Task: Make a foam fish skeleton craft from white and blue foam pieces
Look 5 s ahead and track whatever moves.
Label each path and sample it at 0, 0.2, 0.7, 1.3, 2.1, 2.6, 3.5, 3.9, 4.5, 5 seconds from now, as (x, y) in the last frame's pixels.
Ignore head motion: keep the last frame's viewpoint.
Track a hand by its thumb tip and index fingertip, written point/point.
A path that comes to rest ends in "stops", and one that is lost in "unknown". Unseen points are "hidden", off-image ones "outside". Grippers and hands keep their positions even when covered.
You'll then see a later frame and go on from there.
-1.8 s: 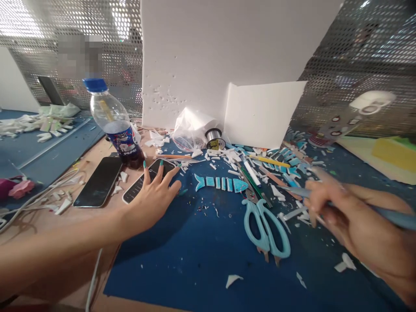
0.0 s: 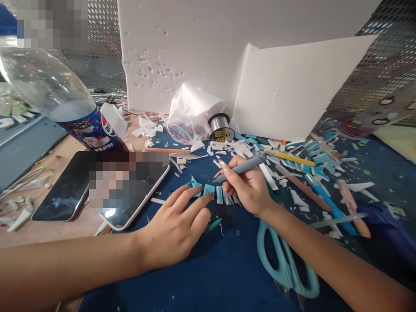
gray-blue marker pen: (240, 168) (236, 172) (232, 173) (233, 173) (233, 172) (231, 173) (233, 173) stops
right hand: (222, 167)/(226, 179) (217, 172)/(223, 183) (214, 173)/(221, 186) (214, 174)/(222, 190) (213, 173)/(225, 189) (213, 173)/(225, 190) (216, 174)/(227, 187) (217, 175)/(229, 190) stops

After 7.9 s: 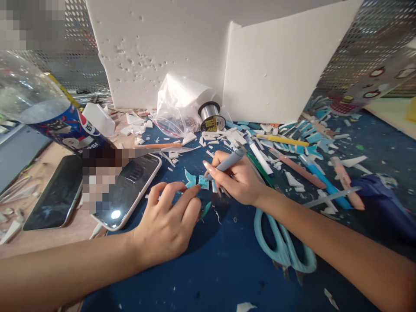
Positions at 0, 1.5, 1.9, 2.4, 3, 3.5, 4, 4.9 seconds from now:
gray-blue marker pen: (226, 163) (231, 165) (227, 165) (222, 168) (220, 170) (227, 169) (225, 169) (237, 166)
right hand: (206, 167)/(220, 181) (211, 166)/(224, 181) (208, 168)/(221, 184) (204, 171)/(220, 185) (201, 174)/(215, 187) (207, 171)/(222, 186) (206, 171)/(223, 186) (215, 168)/(228, 183)

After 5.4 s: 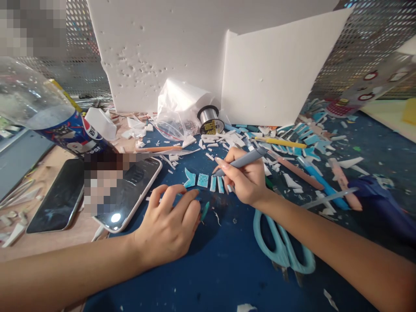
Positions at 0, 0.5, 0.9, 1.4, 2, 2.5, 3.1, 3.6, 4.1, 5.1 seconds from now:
gray-blue marker pen: (240, 162) (227, 166) (224, 168) (219, 171) (223, 171) (249, 152) (242, 161) (236, 160) stops
right hand: (219, 161)/(229, 177) (208, 168)/(218, 182) (205, 172)/(217, 184) (202, 174)/(216, 187) (205, 173)/(220, 186) (227, 150)/(232, 165) (221, 161)/(229, 175) (218, 161)/(230, 178) (218, 162)/(230, 180) (217, 164)/(230, 183)

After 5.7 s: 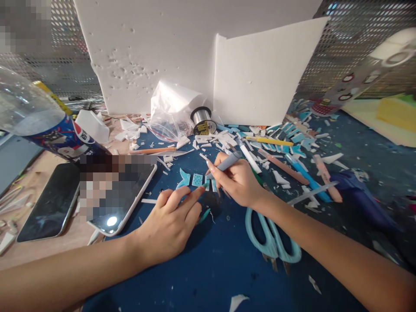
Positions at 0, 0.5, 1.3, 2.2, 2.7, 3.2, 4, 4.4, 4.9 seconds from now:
right hand: (208, 166)/(221, 181) (210, 167)/(223, 182) (209, 170)/(223, 183) (208, 170)/(221, 183) (209, 171)/(222, 184) (208, 172)/(223, 185) (207, 175)/(223, 188) stops

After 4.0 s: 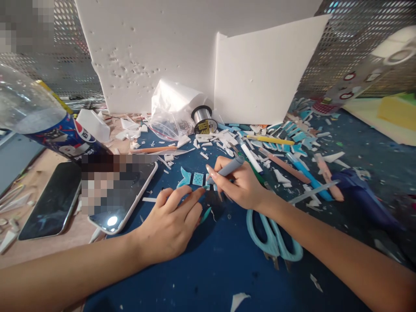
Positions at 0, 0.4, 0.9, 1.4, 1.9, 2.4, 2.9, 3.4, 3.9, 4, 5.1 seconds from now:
gray-blue marker pen: (228, 168) (226, 170) (225, 170) (232, 169) (233, 170) (232, 170) (231, 169) (226, 171) (226, 172) (226, 173) (241, 159)
right hand: (208, 173)/(224, 186) (209, 174)/(223, 187) (208, 174)/(223, 186) (214, 170)/(224, 187) (214, 171)/(225, 187) (213, 172)/(224, 188) (211, 172)/(223, 186) (208, 176)/(223, 189) (209, 177)/(224, 189) (209, 177)/(224, 190) (219, 162)/(229, 173)

